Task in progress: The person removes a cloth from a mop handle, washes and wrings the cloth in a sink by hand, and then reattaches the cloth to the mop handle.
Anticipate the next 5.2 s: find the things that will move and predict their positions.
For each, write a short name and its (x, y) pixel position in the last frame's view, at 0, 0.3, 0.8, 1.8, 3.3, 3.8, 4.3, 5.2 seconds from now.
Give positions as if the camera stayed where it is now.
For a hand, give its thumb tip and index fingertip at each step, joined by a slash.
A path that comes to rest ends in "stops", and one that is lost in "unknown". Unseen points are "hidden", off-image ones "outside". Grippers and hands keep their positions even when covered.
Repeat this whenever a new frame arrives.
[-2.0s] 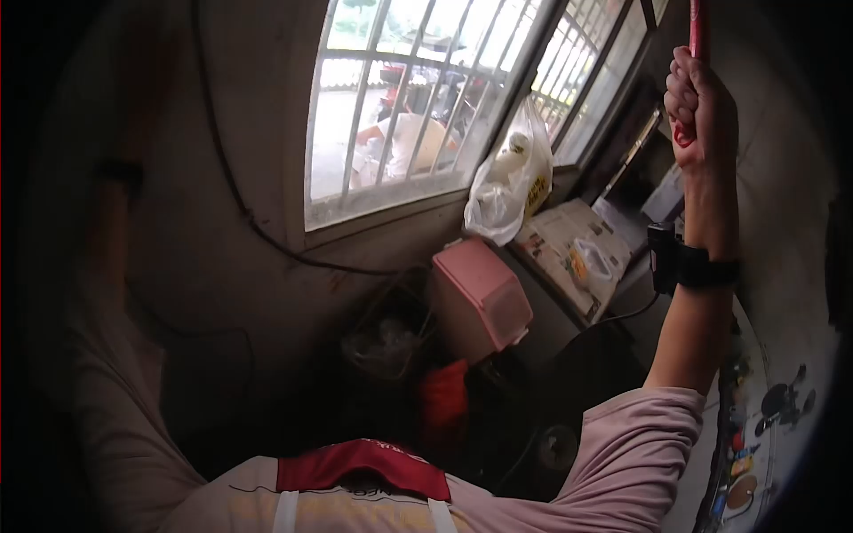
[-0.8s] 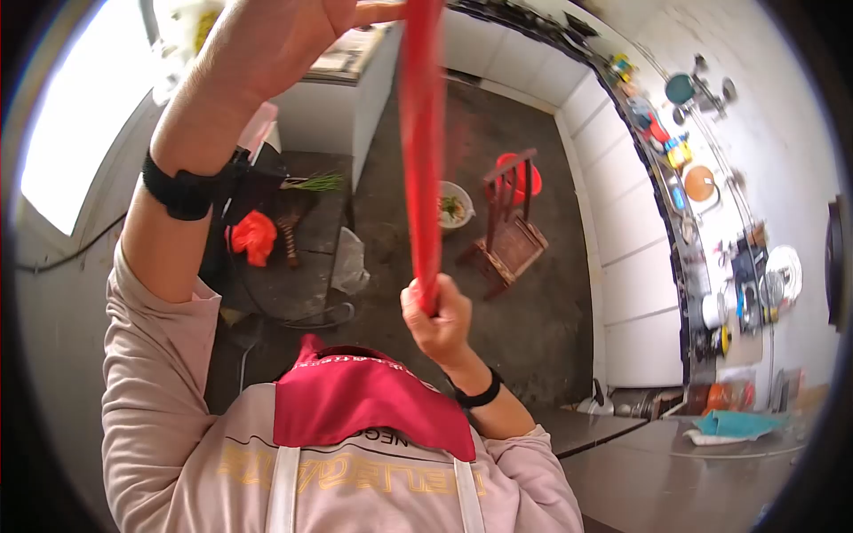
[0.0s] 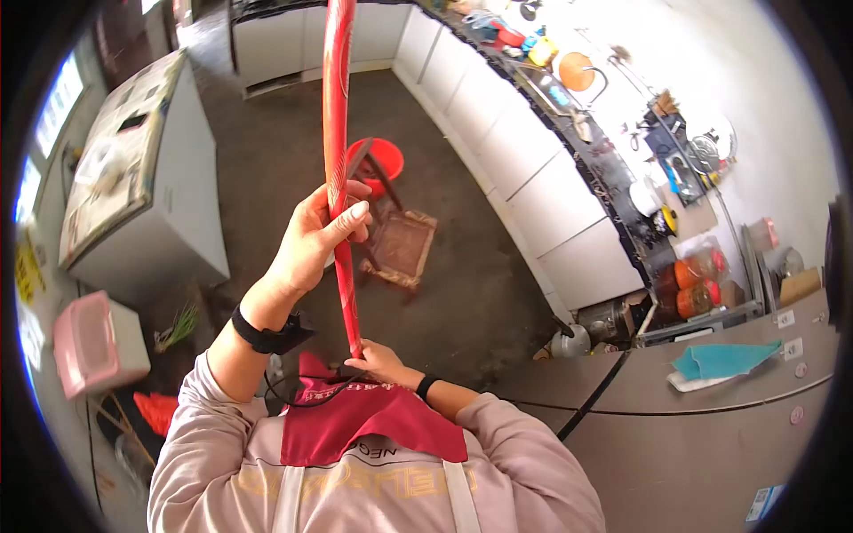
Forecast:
red long-handled flat broom: (336, 93) (471, 77) (526, 96) (473, 112) (413, 10) outside outside outside
grey-brown cloth with blue print: hidden hidden (616, 74) (560, 43) hidden hidden hidden hidden
left hand: (364, 203)/(364, 205) (463, 160)/(452, 173) (467, 176)/(456, 180) (450, 120)/(446, 119) (414, 40)/(411, 40) (396, 27)/(392, 31) (338, 52)/(335, 59) (228, 15)/(225, 21)
right hand: (347, 362)/(353, 349) (389, 320)/(389, 308) (596, 159)/(598, 157) (601, 25)/(598, 25) outside outside outside outside

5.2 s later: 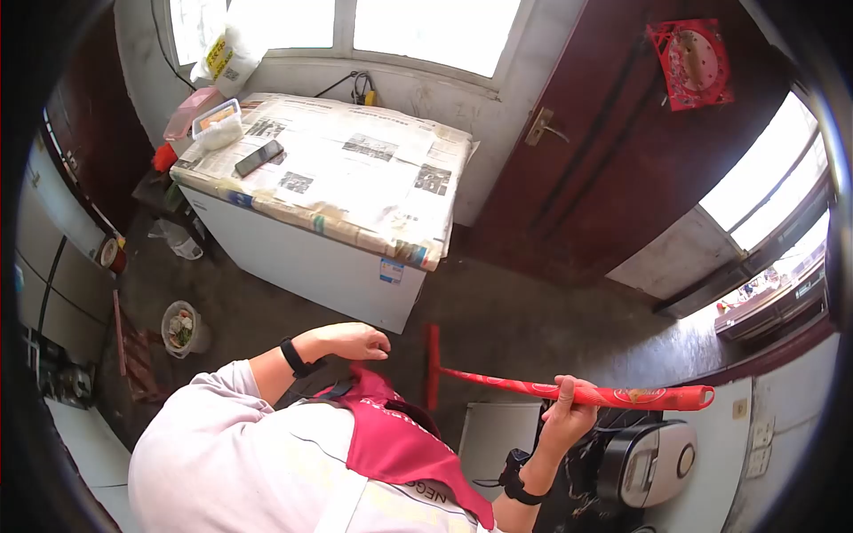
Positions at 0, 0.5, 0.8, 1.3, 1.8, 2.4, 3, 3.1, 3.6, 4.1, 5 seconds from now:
red long-handled flat broom: (533, 388) (610, 296) (638, 287) (676, 301) (704, 311) (704, 360) (696, 388) (702, 387) (687, 407) stops
left hand: (385, 359)/(386, 351) (548, 266)/(548, 268) (574, 235)/(571, 238) (632, 260)/(629, 262) (679, 290)/(681, 295) (706, 286)/(705, 289) (719, 320)/(717, 323) (723, 329)/(721, 332) (757, 398)/(754, 401) (745, 491)/(741, 502) unknown
right hand: (568, 379)/(565, 384) (629, 280)/(626, 282) (655, 273)/(651, 279) (686, 292)/(685, 295) (708, 298)/(708, 301) (719, 364)/(714, 367) (706, 398)/(701, 398) (710, 395)/(706, 396) (692, 414)/(688, 415) (691, 375)/(687, 376) (699, 360)/(694, 361)

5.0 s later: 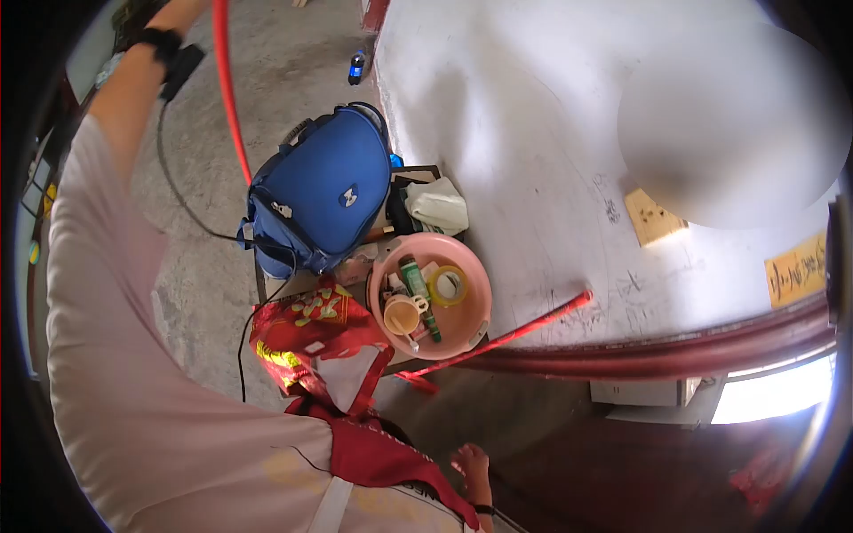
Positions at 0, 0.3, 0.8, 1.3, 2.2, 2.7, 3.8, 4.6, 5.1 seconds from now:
long-handled red and yellow duster: (224, 60) (71, 165) hidden outside (684, 395) (703, 330) (682, 223) (660, 161) (650, 153)
right hand: (464, 448)/(463, 444) (467, 447)/(466, 441) (468, 513)/(466, 506) (531, 521)/(529, 513) (657, 401)/(652, 395) (684, 350)/(675, 344) (685, 279)/(681, 281) (680, 225)/(677, 226) (669, 189)/(666, 189)

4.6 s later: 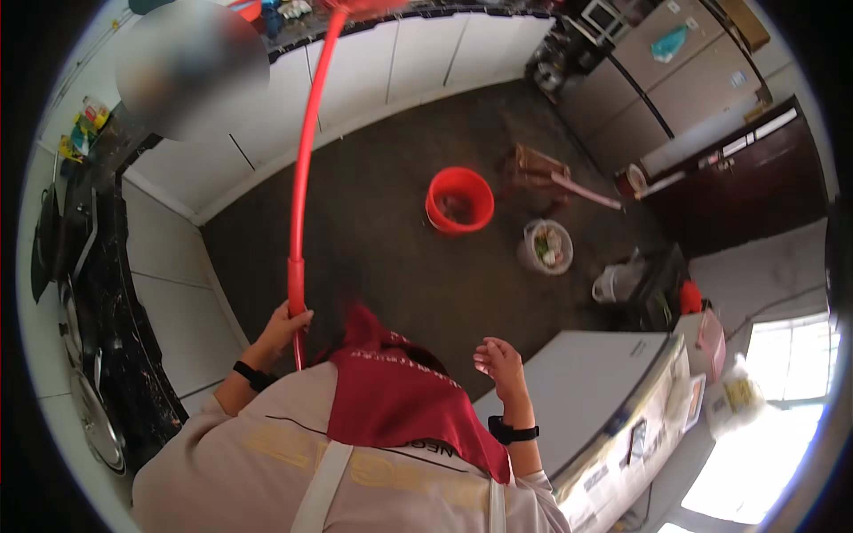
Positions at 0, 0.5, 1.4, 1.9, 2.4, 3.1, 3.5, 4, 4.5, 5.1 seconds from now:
long-handled red and yellow duster: (303, 180) (373, 108) (429, 104) (435, 99) (472, 61) (376, 8) (347, 13) (338, 13) (343, 13) (344, 24)
left hand: (312, 314)/(305, 311) (362, 236)/(353, 223) (420, 152)/(414, 149) (412, 146)/(414, 143) (414, 106)/(410, 103) (327, 83)/(322, 82) (338, 89)/(329, 92) (356, 72)/(347, 78) (352, 51)/(336, 55) (355, 33)/(347, 36)
right hand: (492, 343)/(485, 341) (469, 187)/(463, 189) (489, 139)/(485, 144) (483, 201)/(480, 201) (487, 138)/(483, 144) outside/(365, 3) (342, 4)/(344, 8) outside/(339, 3) outside/(339, 3) outside/(350, 2)

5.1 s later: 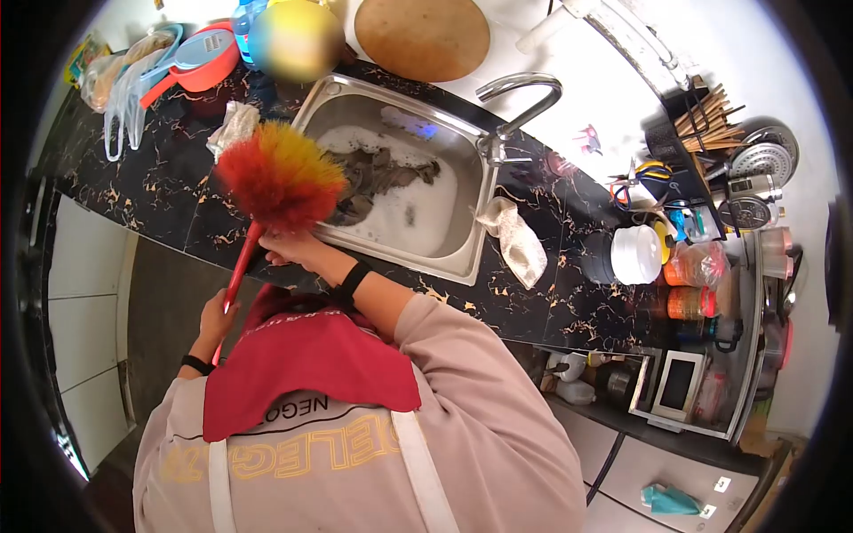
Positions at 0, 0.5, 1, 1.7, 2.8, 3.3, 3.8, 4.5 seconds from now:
grey-brown cloth with blue print: (371, 180) (371, 180) (371, 180) (371, 180) (371, 193) (385, 177) (404, 191) (403, 181)
long-handled red and yellow duster: (247, 256) (255, 237) (254, 237) (247, 250) (249, 242) stops
left hand: (238, 305)/(229, 296) (242, 296)/(236, 288) (241, 281)/(236, 282) (242, 262)/(225, 254) (365, 259)/(362, 256) (389, 207)/(387, 181) (381, 197)/(374, 179) (390, 201)/(381, 190)
right hand: (261, 237)/(262, 233) (312, 248)/(315, 249) (337, 259)/(336, 262) (412, 194)/(413, 196) (375, 183)/(369, 176) (409, 183)/(406, 180) (432, 185)/(420, 168) (427, 153)/(420, 151)

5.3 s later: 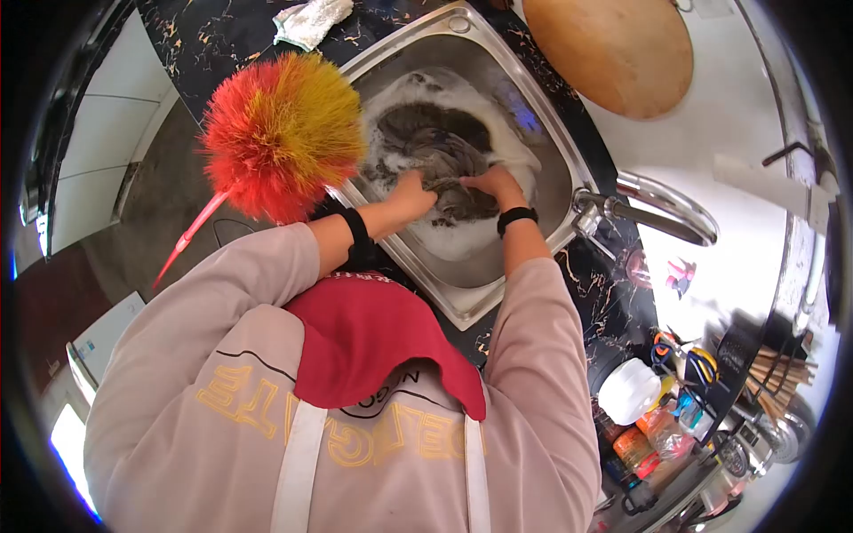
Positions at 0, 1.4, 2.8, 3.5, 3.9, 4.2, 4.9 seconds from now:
grey-brown cloth with blue print: (444, 167) (450, 162) (435, 159) (428, 176) (441, 156) (426, 183) (432, 164)
left hand: (438, 195)/(424, 177) (436, 163)/(417, 151) (444, 165)/(445, 167) (428, 158)/(433, 165) (428, 158)/(408, 156) (421, 145)/(401, 157) (409, 131)/(387, 146)
right hand: (476, 184)/(490, 178) (485, 157)/(487, 164) (471, 148)/(481, 153) (442, 159)/(448, 166) (476, 169)/(484, 168) (420, 181)/(421, 178) (452, 162)/(440, 159)

